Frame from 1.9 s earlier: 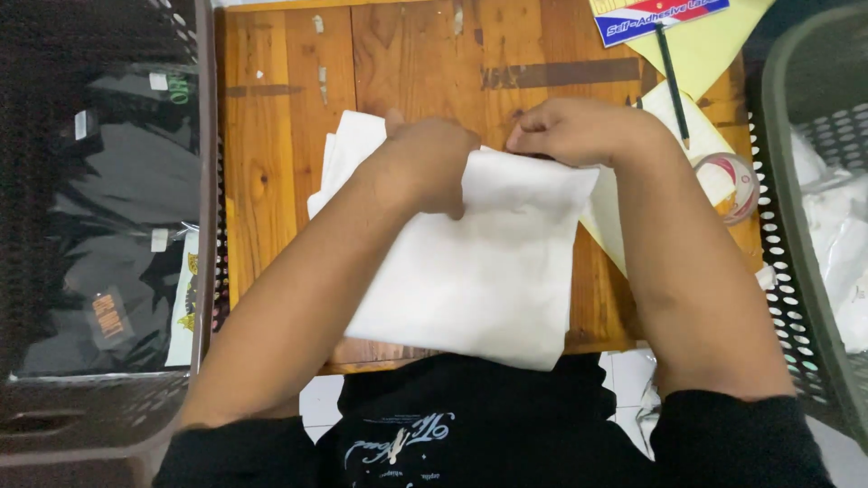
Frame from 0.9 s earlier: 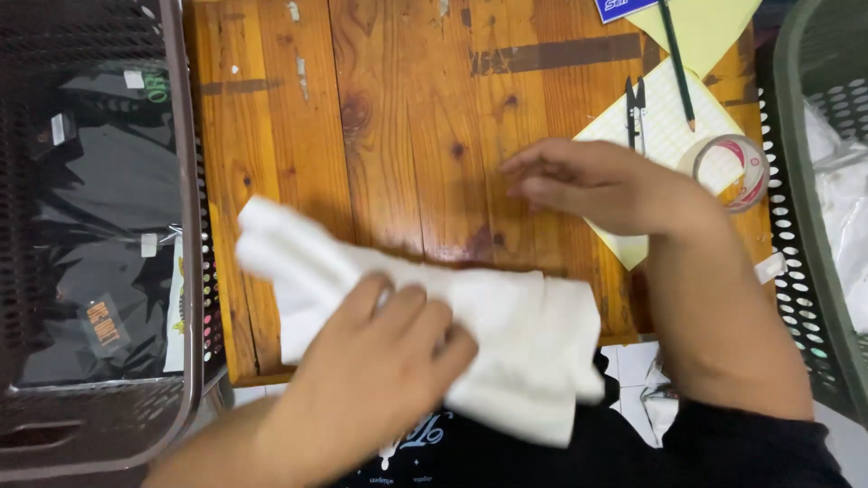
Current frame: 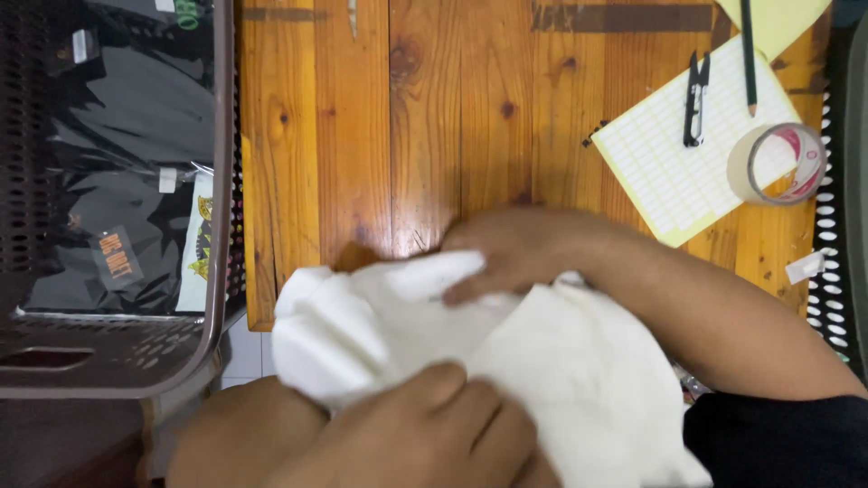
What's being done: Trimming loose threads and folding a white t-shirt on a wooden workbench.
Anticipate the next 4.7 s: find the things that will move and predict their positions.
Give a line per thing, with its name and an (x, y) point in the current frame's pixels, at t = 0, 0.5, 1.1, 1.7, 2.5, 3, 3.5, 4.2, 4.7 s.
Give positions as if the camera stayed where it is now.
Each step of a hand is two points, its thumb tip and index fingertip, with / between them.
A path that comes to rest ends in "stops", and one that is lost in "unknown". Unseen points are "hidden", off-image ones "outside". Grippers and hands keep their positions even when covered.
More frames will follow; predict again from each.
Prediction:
white t-shirt: (481, 359) (477, 211) (474, 185) (480, 181) (487, 178) (482, 105) (481, 108) (493, 172) (495, 156)
left hand: (501, 449)/(498, 465) (568, 283)/(560, 301) (495, 273)/(512, 253) (363, 136)/(342, 110) (371, 116)/(379, 109) outside (298, 187)/(310, 175) (388, 279)/(347, 257) (400, 122)/(365, 82)
right hand: (448, 306)/(464, 287) (489, 128)/(477, 124) (536, 111)/(553, 69) (597, 151)/(616, 76) (592, 150)/(625, 64) outside (619, 83)/(666, 13) (591, 303)/(623, 298) (593, 134)/(626, 90)

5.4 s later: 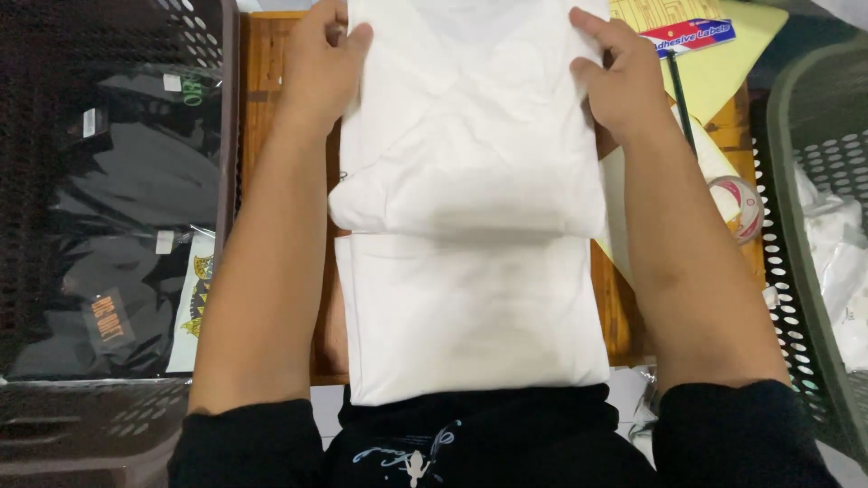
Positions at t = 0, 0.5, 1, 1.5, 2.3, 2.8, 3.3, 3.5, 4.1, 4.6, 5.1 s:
white t-shirt: (469, 190) (469, 192) (474, 212) (473, 257) (468, 241) (470, 227) (477, 244) (479, 265) (476, 267) (494, 224) (479, 156)
left hand: (361, 30)/(352, 40) (354, 236)/(323, 229) (394, 354)/(359, 310) (389, 400)/(347, 336) (402, 418)/(418, 394) (392, 427)/(425, 363) (419, 419)/(424, 379) (356, 478)/(402, 416) (380, 479)/(379, 456) (372, 102)/(394, 109) outside/(363, 1)
right hand: (582, 62)/(574, 13) (595, 144)/(610, 139) (557, 341)/(581, 287) (595, 310)/(621, 276) (464, 135)/(465, 84) (546, 397)/(556, 343) (612, 473)/(548, 378) outside/(565, 431) (676, 388)/(672, 344) (677, 158)/(670, 132) (611, 17)/(608, 22)

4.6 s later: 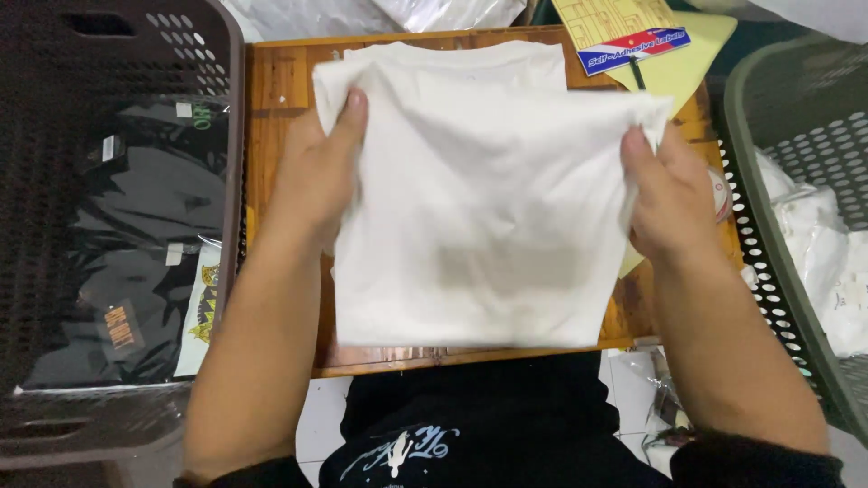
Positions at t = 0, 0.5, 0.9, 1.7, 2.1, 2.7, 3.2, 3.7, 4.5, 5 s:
white t-shirt: (477, 210) (462, 153) (459, 158) (460, 156) (461, 145) (464, 219) (461, 217) (447, 158) (451, 245) (455, 281)
left hand: (357, 94)/(379, 106) (345, 16)/(352, 22) (362, 115)/(341, 94) (380, 98)/(376, 114) (358, 93)/(362, 71) (346, 211)/(321, 204) (377, 147)/(366, 147) (396, 122)/(364, 126) (358, 449)/(392, 419) (409, 358)/(381, 318)
right hand: (634, 135)/(629, 115) (567, 20)/(569, 28) (535, 83)/(564, 47) (521, 90)/(563, 56) (552, 113)/(607, 28) (562, 218)/(586, 181) (523, 131)/(543, 94) (469, 124)/(484, 108) (592, 410)/(542, 369) (508, 332)/(520, 285)

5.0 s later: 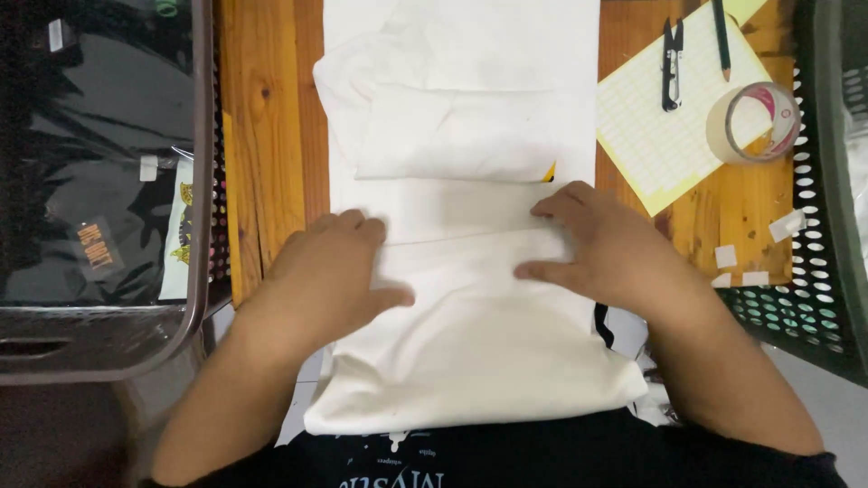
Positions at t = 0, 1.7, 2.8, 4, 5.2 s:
white t-shirt: (464, 210) (463, 136) (458, 98) (465, 103) (458, 156)
left hand: (409, 293)/(378, 248) (361, 37)/(318, 22) (445, 205)/(424, 138) (375, 13)/outside (363, 365)/(399, 365)
right hand: (521, 270)/(537, 219) outside (565, 134)/(597, 89) (584, 18)/(586, 31) (604, 341)/(554, 339)

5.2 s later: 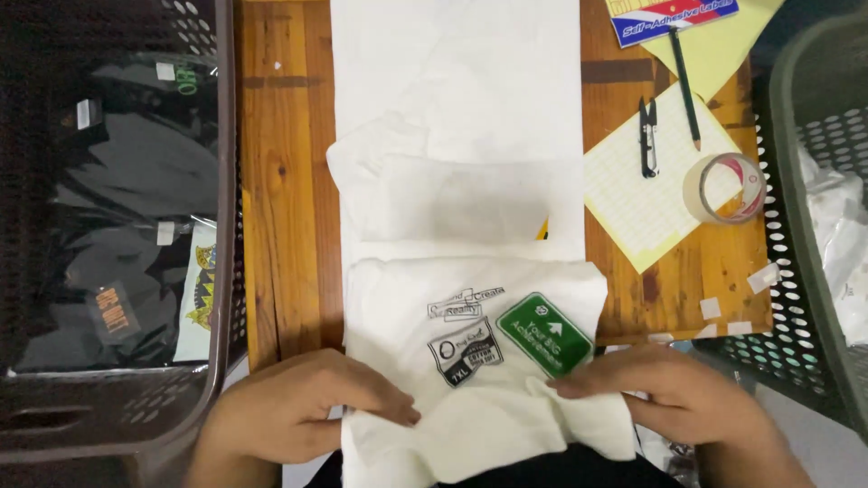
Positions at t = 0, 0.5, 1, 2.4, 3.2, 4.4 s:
white t-shirt: (464, 224) (461, 232) (460, 230) (470, 292) (461, 253) (457, 195)
left hand: (383, 429)/(416, 425) (411, 291)/(406, 248) (430, 437)/(434, 357) outside/(461, 446) (442, 346)/(431, 334) (408, 322)/(424, 292)
right hand: (606, 395)/(559, 391) (514, 244)/(520, 212) (521, 391)/(507, 345) outside/(530, 453) (519, 209)/(545, 176) (529, 255)/(550, 209)

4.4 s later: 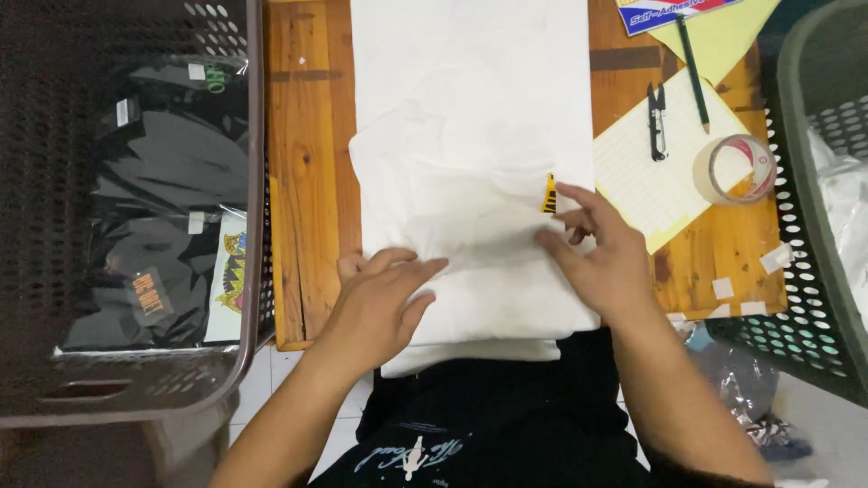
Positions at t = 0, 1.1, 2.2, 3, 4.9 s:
white t-shirt: (475, 176) (481, 257) (476, 265) (476, 274) (494, 266)
left hand: (429, 297)/(443, 268) (465, 407)/(473, 368) (399, 370)/(389, 361) (420, 417)/(445, 414) unknown
right hand: (544, 233)/(563, 189) (526, 411)/(511, 366) (561, 343)/(563, 340) (531, 367)/(535, 362) (552, 419)/(553, 422)

